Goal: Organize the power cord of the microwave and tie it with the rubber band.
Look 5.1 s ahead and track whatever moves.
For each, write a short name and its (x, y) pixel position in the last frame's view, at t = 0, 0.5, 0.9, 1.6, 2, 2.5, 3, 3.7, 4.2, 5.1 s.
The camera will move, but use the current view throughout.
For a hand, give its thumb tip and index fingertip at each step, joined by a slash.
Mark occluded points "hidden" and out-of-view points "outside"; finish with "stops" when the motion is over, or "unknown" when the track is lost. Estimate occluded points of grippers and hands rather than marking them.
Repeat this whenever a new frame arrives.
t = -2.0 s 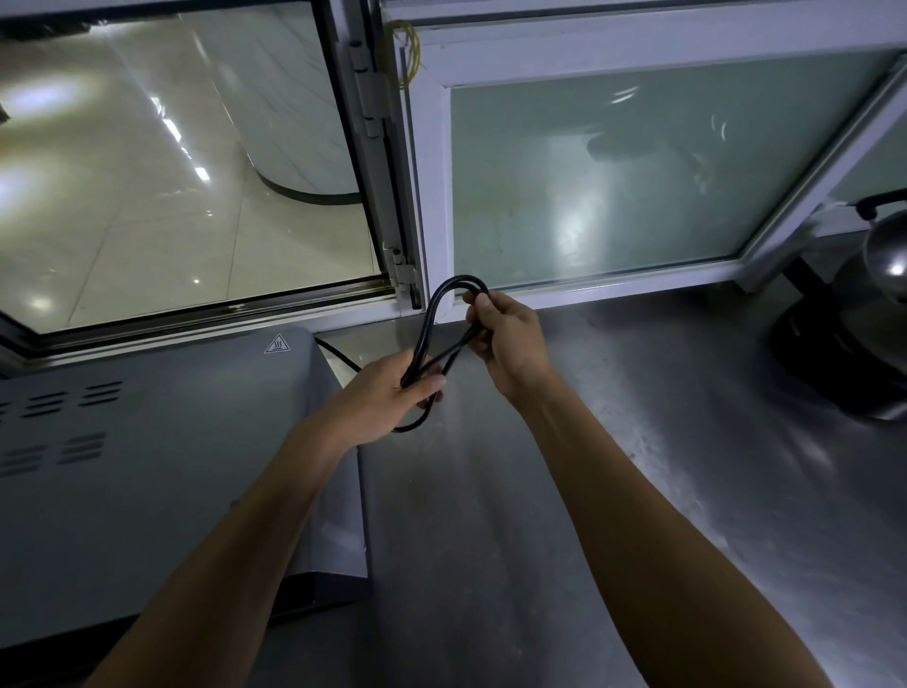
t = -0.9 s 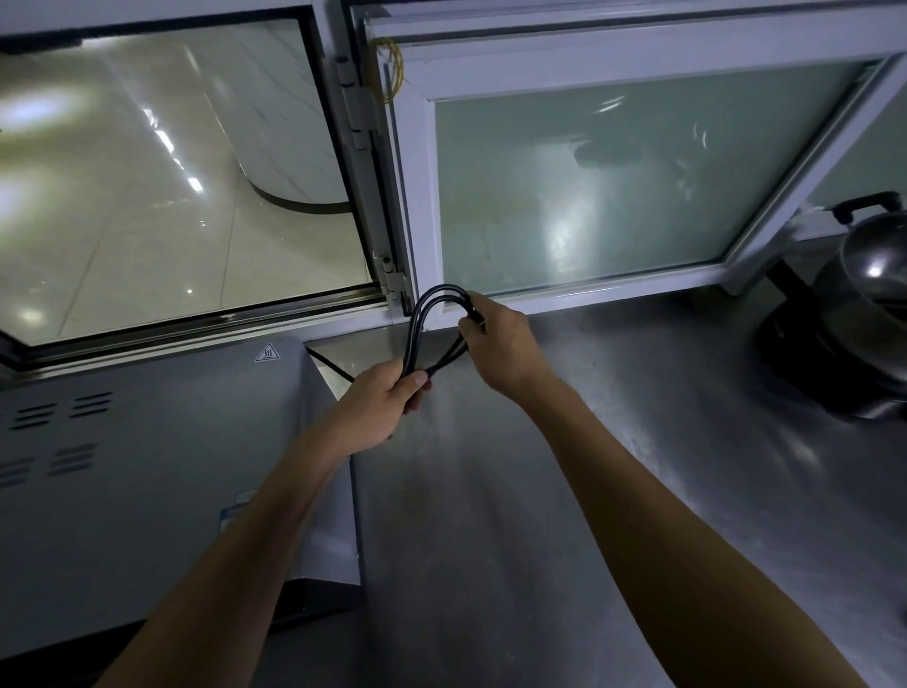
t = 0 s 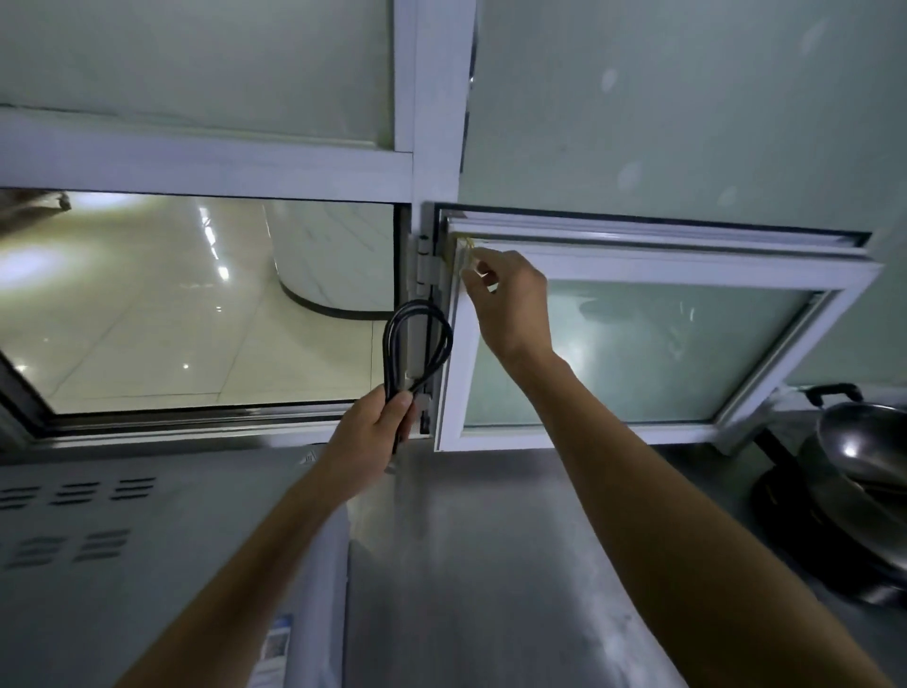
black power cord: (408, 372) (410, 364) (401, 377) (442, 471) (444, 479) (453, 493) (464, 514) (462, 494) (448, 447) (445, 462)
yellow rubber band: (462, 260) (451, 250) (447, 271) hidden hidden (506, 472) (496, 485) (476, 481) (449, 476) (443, 484)
left hand: (407, 388)/(412, 418) (408, 386)/(411, 415) (397, 400)/(405, 428) (435, 493)/(430, 524) (434, 502)/(432, 531) (439, 514)/(419, 537) (445, 525)/(432, 532) (448, 503)/(434, 522) (433, 467)/(433, 496) (434, 481)/(431, 508)
right hand: (471, 270)/(467, 259) (477, 241)/(472, 266) (465, 256)/(463, 267) (566, 466)/(545, 477) (554, 476)/(534, 463) (488, 490)/(510, 428) (478, 506)/(501, 484) (467, 490)/(497, 477) (476, 467)/(478, 495) (493, 552)/(468, 559)

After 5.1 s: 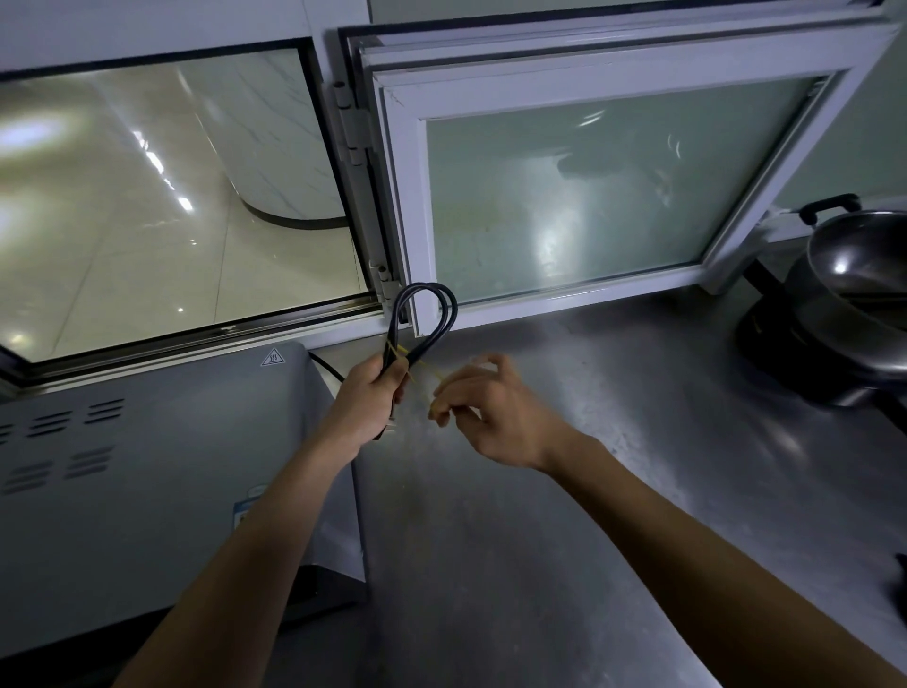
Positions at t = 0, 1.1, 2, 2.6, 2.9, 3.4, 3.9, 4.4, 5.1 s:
black power cord: (411, 338) (409, 340) (428, 356) (439, 390) (440, 399) (437, 401) (439, 395) (418, 384) (406, 388)
yellow rubber band: (407, 357) (442, 357) (439, 361) (455, 385) (454, 395) (449, 398) (451, 393) (429, 383) hidden
left hand: (402, 358)/(405, 384) (401, 362)/(405, 388) (416, 375)/(410, 396) (420, 401)/(413, 405) (429, 401)/(420, 410) (427, 403)/(419, 409) (432, 399)/(423, 394) (405, 393)/(405, 379) (394, 406)/(395, 386)
right hand: (466, 411)/(442, 421) (524, 350)/(498, 343) (479, 320)/(463, 323) (464, 336)/(469, 368) (443, 359)/(456, 385) (453, 374)/(456, 388) (469, 386)/(462, 385) (461, 401)/(450, 386) (450, 406)/(439, 384)

